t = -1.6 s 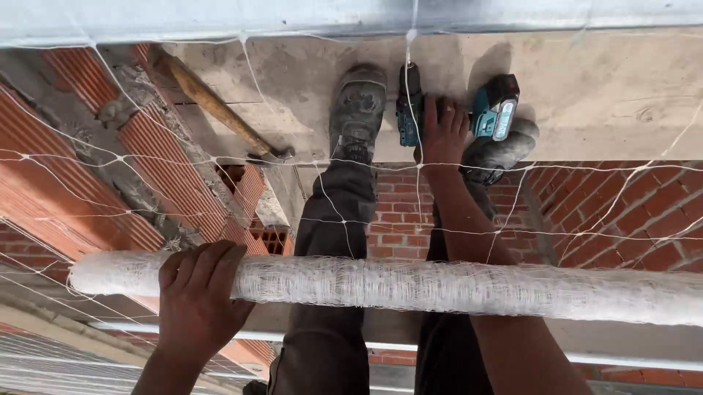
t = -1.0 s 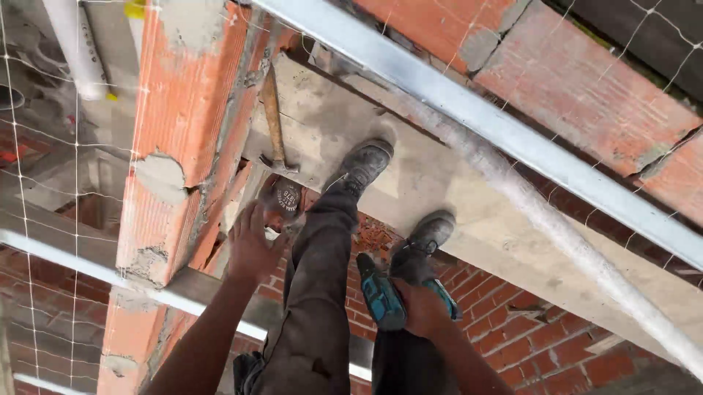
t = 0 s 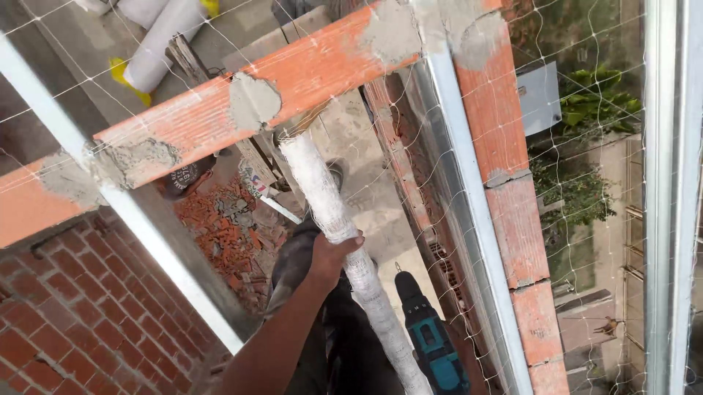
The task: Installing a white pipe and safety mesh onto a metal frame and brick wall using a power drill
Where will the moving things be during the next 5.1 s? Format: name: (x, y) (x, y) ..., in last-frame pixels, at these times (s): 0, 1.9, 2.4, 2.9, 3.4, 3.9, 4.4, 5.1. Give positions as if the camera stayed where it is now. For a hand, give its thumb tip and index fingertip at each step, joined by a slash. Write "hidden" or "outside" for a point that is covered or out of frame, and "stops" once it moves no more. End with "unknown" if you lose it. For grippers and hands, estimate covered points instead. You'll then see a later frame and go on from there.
teal and black cordless drill: (433, 338) hidden hidden hidden hidden hidden hidden outside
long roll of white mesh: (354, 258) (182, 241) (182, 241) (182, 241) (182, 241) (182, 241) (182, 241) (231, 183)
left hand: (365, 241)/(357, 229) outside outside outside unknown

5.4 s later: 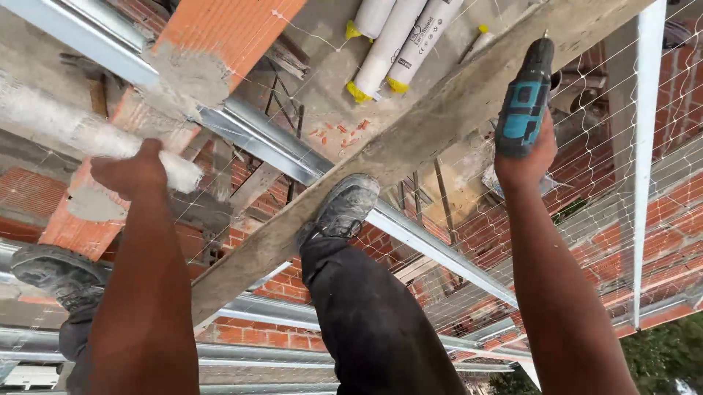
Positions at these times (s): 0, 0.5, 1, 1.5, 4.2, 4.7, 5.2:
teal and black cordless drill: (525, 108) (526, 64) (524, 83) (523, 73) hidden hidden (582, 27)
long roll of white mesh: (71, 126) (75, 115) (119, 128) (69, 103) outside outside outside
left hand: (154, 141)/(100, 160) (154, 118)/(83, 158) (162, 112)/(89, 145) (180, 125)/(114, 146) (187, 109)/(126, 96) (216, 88)/(187, 109) (231, 65)/(178, 83)
right hand: (504, 128)/(531, 109) (503, 67)/(535, 57) (492, 67)/(544, 43) (500, 82)/(530, 66) unknown

